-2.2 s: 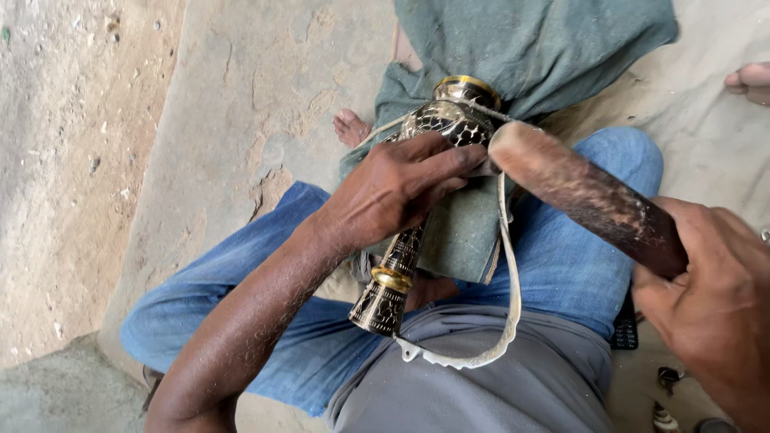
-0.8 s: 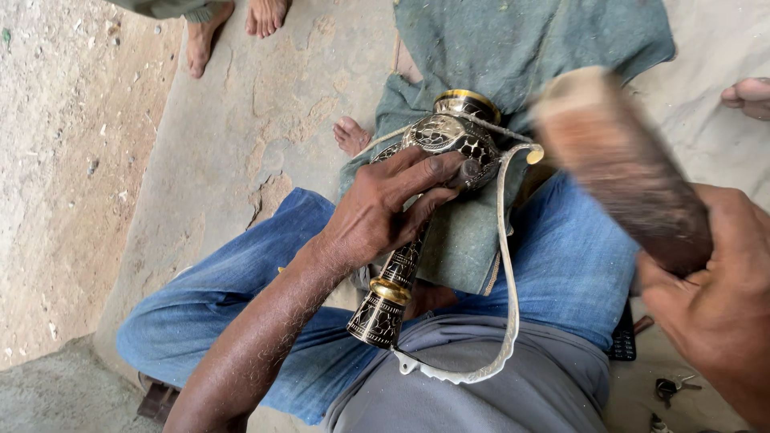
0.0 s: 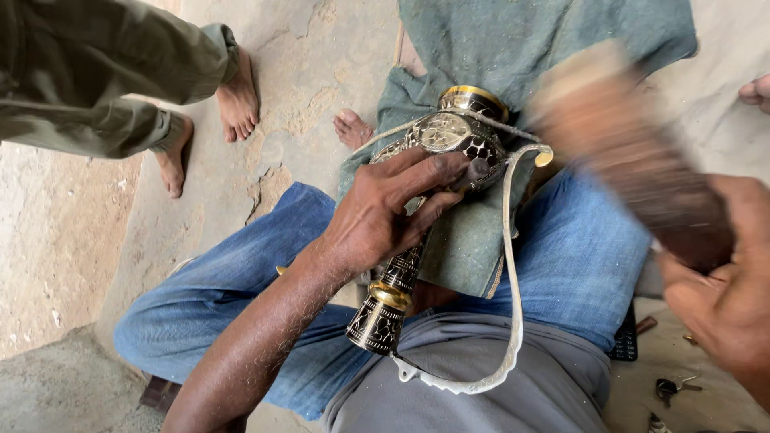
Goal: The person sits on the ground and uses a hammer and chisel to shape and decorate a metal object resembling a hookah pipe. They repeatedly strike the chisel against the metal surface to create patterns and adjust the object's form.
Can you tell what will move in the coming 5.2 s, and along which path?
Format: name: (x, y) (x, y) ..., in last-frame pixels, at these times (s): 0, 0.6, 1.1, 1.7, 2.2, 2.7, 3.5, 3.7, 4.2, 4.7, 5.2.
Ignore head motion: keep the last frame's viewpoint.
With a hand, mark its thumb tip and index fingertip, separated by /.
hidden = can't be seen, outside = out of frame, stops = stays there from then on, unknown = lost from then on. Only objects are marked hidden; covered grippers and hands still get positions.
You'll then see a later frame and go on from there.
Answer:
engraved black and gold metal ewer: (426, 210) (426, 210) (426, 210) (426, 210) (426, 210) (426, 210) (426, 210) (426, 210) (426, 210) (426, 206) (396, 187)
flat wooden mallet stick: (638, 162) (693, 157) (642, 142) (677, 273) (675, 75) (576, 43) (562, 95) (568, 117) (649, 204) (536, 285) (535, 281)
small dark metal chisel: (474, 172) (477, 167) (464, 183) (433, 156) (418, 156) (420, 150) (423, 150) (422, 149) (325, 200) (435, 358) (235, 140)
left hand: (452, 203)/(465, 161) (454, 196)/(469, 158) (440, 204)/(459, 167) (437, 184)/(432, 151) (427, 183)/(415, 140) (424, 178)/(414, 139) (422, 179)/(417, 138) (420, 179)/(415, 139) (345, 216)/(335, 192) (424, 365)/(427, 346) (237, 167)/(269, 176)
right hand: (668, 255)/(674, 185) (668, 251)/(675, 227) (635, 230)/(667, 197) (654, 241)/(664, 218) (638, 185)/(664, 172) (566, 117)/(586, 97) (484, 82)/(497, 61) (517, 105)/(531, 86) (610, 247)/(630, 226) (536, 325)/(559, 287) (530, 319)/(558, 285)

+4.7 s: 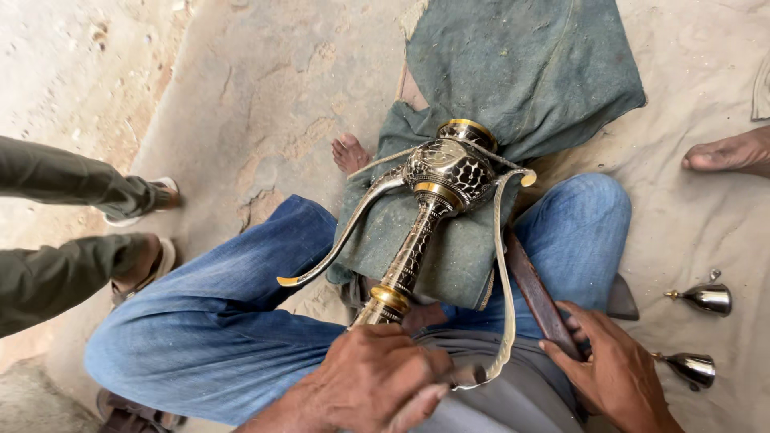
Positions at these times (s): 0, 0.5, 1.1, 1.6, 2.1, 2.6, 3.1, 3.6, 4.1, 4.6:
engraved black and gold metal ewer: (431, 210) (415, 174) (424, 145) (403, 138) stops
flat wooden mallet stick: (539, 301) (540, 295) (541, 288) (577, 261) (588, 233) (612, 221) (575, 199) (575, 179) (628, 170) (629, 168)
small dark metal chisel: (457, 378) (248, 77) (365, 84) (350, 43) (433, 132) (476, 124) (487, 126) (490, 128) (487, 125) (493, 122)
left hand: (445, 386)/(448, 363) (249, 109)/(284, 134) (346, 151)/(381, 152) (330, 76)/(352, 78) (411, 122)/(434, 135) (447, 147)/(461, 123) (450, 151)/(465, 128) (450, 149)/(465, 129) (453, 146)/(471, 124) (453, 146)/(468, 121)
right hand: (543, 344)/(564, 302) (538, 337)/(564, 299) (536, 328)/(561, 289) (576, 305)/(578, 288) (565, 291)/(588, 253) (547, 275)/(572, 242) (572, 248)/(584, 219) (571, 234)/(586, 203) (572, 233)/(587, 204) (575, 222)/(593, 187)

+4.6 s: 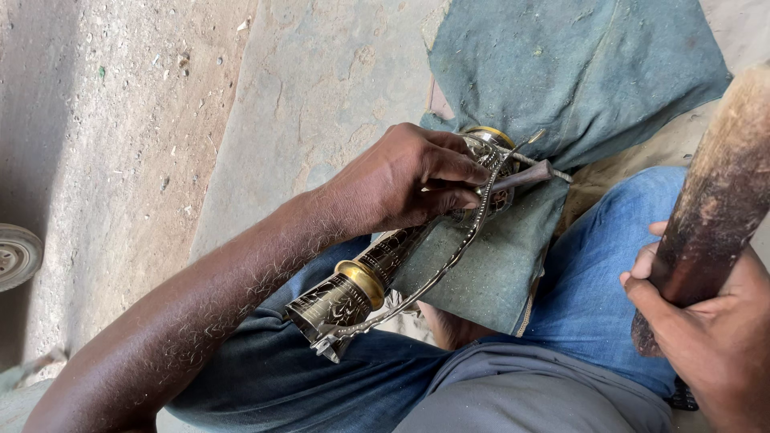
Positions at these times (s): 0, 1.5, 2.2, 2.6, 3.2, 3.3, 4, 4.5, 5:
engraved black and gold metal ewer: (414, 231) (414, 231) (414, 231) (414, 231) (414, 231) (414, 231) (419, 176) (374, 177) (391, 181)
flat wooden mallet stick: (707, 214) (688, 194) (620, 204) (697, 240) (609, 293) (594, 297) hidden hidden hidden
small dark metal chisel: (517, 179) (509, 169) (507, 169) (506, 169) (491, 175) (482, 170) (357, 106) (152, 1) (166, 6)
left hand: (473, 207)/(490, 177) (466, 200)/(483, 175) (462, 195)/(481, 169) (462, 198)/(479, 172) (451, 160)/(481, 139) (419, 126)/(429, 117) (306, 170)/(359, 187) (157, 35)/(198, 37) (161, 25)/(216, 26)
right hand: (634, 275)/(657, 235) (615, 262)/(636, 221) (618, 272)/(629, 239) (620, 255)/(655, 229) (592, 326)/(633, 275) (585, 348)/(617, 284) (487, 364)/(475, 313) (531, 316)/(527, 273) (412, 334)/(393, 268)

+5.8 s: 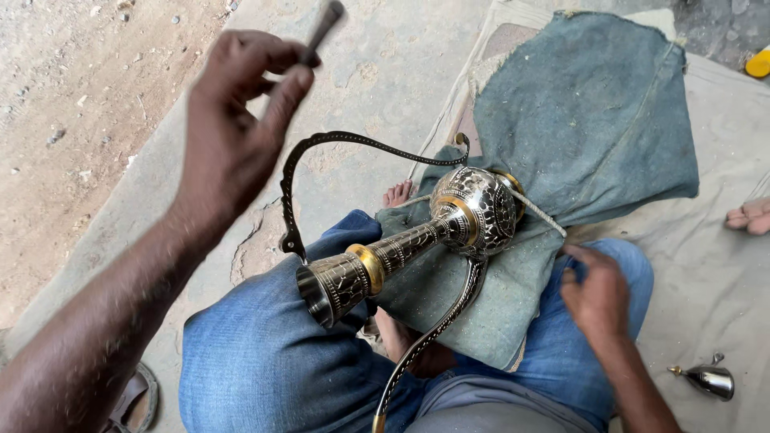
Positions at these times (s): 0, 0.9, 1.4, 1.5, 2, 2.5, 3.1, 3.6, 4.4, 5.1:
flat wooden mallet stick: hidden (713, 319) (657, 261) (639, 257) (677, 221) (639, 146) (620, 126) (644, 105) (636, 113) (673, 109)
small dark metal chisel: (318, 38) (458, 166) (314, 63) (284, 42) (501, 157) (488, 149) (494, 147) (496, 148) (499, 151) (500, 153)
left hand: (307, 82)/(303, 80) (446, 201)/(463, 172) (333, 136)/(342, 135) (304, 66)/(312, 54) (494, 185)/(504, 149) (488, 181)/(489, 131) (489, 180)/(494, 141) (489, 183)/(495, 142) (490, 186)/(495, 149) (489, 186)/(498, 148)
right hand: (566, 262)/(565, 237) (646, 323)/(688, 306) (593, 308)/(604, 290) (586, 310)/(596, 288) (629, 300)/(646, 270) (669, 218)/(662, 183) (675, 193)/(646, 158) (676, 203)/(642, 157) (664, 195)/(660, 164) (674, 199)/(678, 152)

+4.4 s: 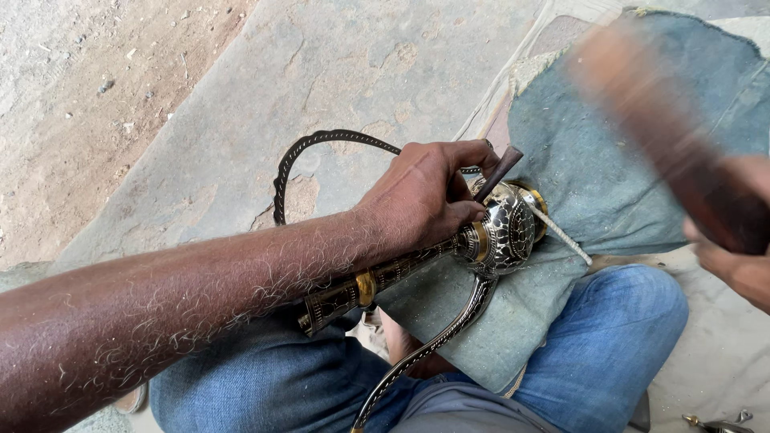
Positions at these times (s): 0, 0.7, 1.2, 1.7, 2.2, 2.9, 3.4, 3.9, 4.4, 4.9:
engraved black and gold metal ewer: (451, 247) (451, 247) (451, 247) (451, 247) (456, 239) (722, 338) (757, 357) (585, 249) (588, 265) (588, 265)
flat wooden mallet stick: (674, 144) (710, 150) (671, 369) hidden hidden hidden hidden hidden hidden hidden
small dark metal chisel: (496, 177) (497, 179) (531, 148) (13, 161) (17, 163) hidden hidden hidden hidden hidden
thin pale rope: (547, 221) (547, 221) (547, 221) (547, 221) (547, 221) (514, 219) (441, 265) (516, 321) (509, 282) (512, 273)
left hand: (481, 212)/(493, 173) (480, 213)/(497, 172) (494, 197)/(516, 138) (91, 186)/(44, 165) (75, 192)/(50, 153) (463, 256)/(485, 220) (480, 412)/(496, 397) (489, 379)/(476, 345) (477, 331)/(470, 292) (460, 285)/(461, 272)
right hand: (688, 240)/(690, 205) (692, 249)/(707, 199) (626, 392)/(658, 365) (414, 340)/(408, 307) (413, 298)/(412, 270) outside outside (585, 206)/(634, 221) (585, 314)/(585, 299) (562, 299)/(581, 265)

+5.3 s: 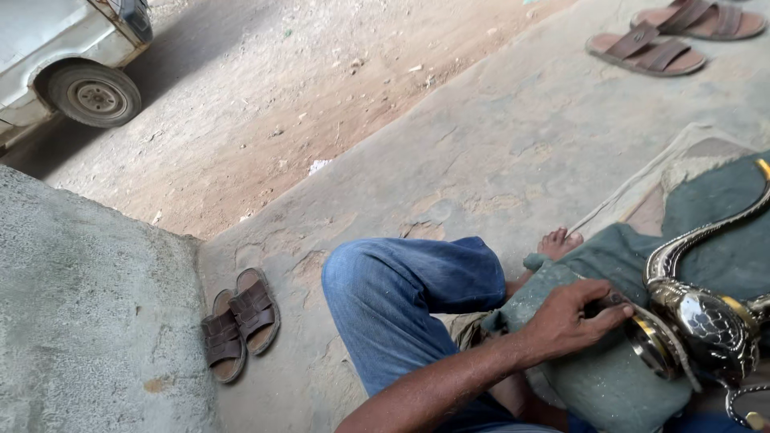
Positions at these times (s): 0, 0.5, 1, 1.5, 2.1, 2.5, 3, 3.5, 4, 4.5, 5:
small dark metal chisel: (608, 301) (642, 290) (690, 275) outside outside outside outside outside outside outside outside
thin pale rope: (662, 327) (618, 332) hidden hidden hidden hidden hidden hidden hidden hidden hidden
left hand: (628, 312)/(613, 310) outside (692, 306)/(701, 290) (764, 337)/outside outside outside outside outside outside outside outside
right hand: (712, 379)/(739, 352) (679, 387)/(681, 349) outside outside outside outside outside outside outside outside outside

